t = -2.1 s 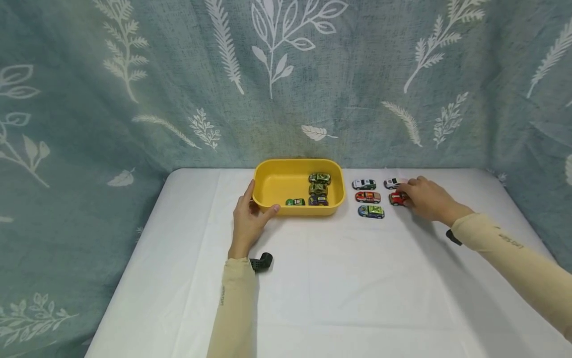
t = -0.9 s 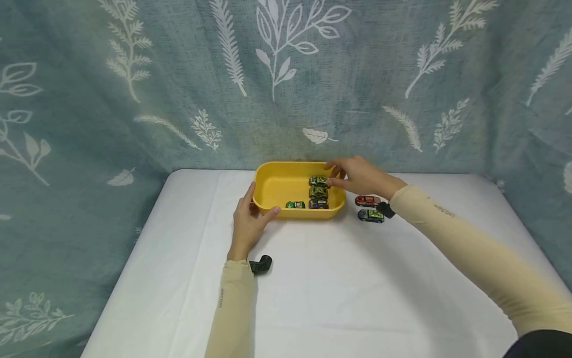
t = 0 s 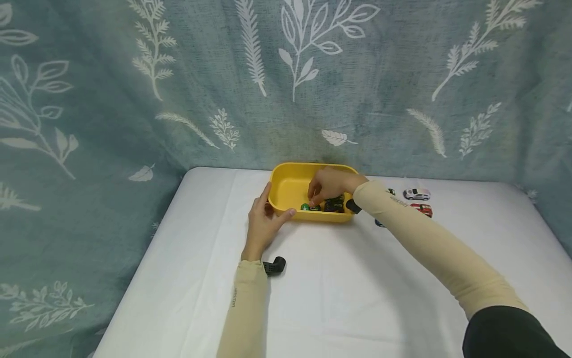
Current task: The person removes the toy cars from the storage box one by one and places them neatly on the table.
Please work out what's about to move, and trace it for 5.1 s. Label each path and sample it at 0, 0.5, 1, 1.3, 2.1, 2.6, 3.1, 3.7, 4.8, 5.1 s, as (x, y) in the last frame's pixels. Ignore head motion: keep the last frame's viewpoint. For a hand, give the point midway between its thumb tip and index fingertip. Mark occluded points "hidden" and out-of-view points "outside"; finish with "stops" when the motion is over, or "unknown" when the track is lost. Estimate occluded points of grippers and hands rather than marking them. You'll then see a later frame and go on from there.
bright green toy car: (310, 208) (306, 207) (306, 207) (307, 207) (336, 187) (400, 195) (427, 220) (427, 224) stops
right hand: (315, 201) (313, 207) (314, 209) (313, 209) (344, 191) (404, 201) (430, 222) (430, 225) (430, 225) (420, 210)

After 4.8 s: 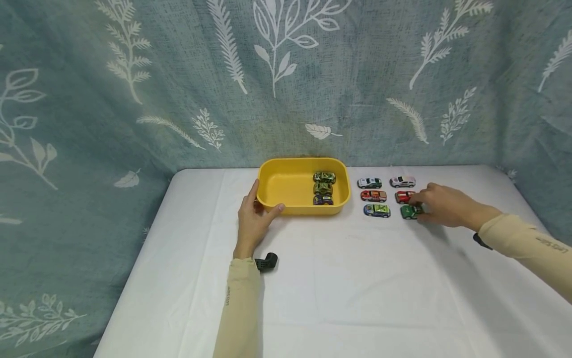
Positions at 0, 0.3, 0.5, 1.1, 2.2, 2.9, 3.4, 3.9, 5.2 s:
green and black patterned toy car: (324, 177) (324, 177) (324, 177) (324, 177) (321, 177) (332, 153) (412, 153) (441, 177) (434, 182)
right hand: (415, 213) (405, 198) (383, 179) (333, 169) (333, 177) (346, 155) (424, 156) (451, 178) (442, 181)

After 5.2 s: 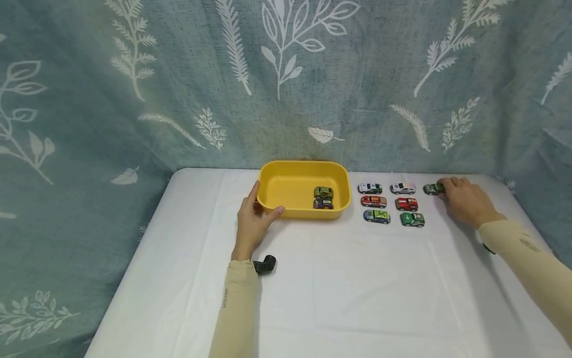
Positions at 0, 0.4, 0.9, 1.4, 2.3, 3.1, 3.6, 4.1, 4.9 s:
olive green toy car: (324, 192) (324, 192) (324, 192) (324, 192) (322, 190) (335, 178) (383, 186) (434, 196) (439, 201)
right hand: (442, 188) (442, 183) (372, 163) (329, 187) (328, 189) (341, 178) (387, 184) (437, 195) (444, 199)

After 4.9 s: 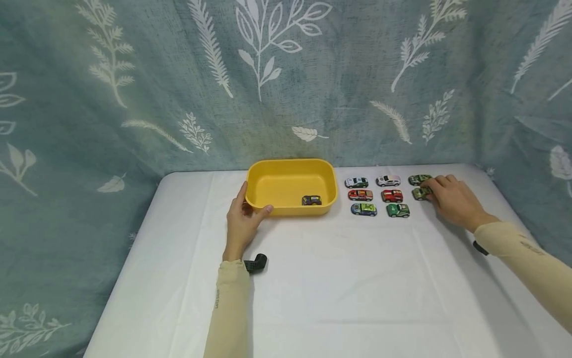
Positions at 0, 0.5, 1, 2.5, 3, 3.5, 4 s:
blue and black toy car: (312, 200) (312, 200) (312, 200) (309, 193) (336, 177) (400, 184) (439, 203)
right hand: (427, 191) (421, 187) (347, 181) (311, 194) (338, 180) (400, 187) (439, 206)

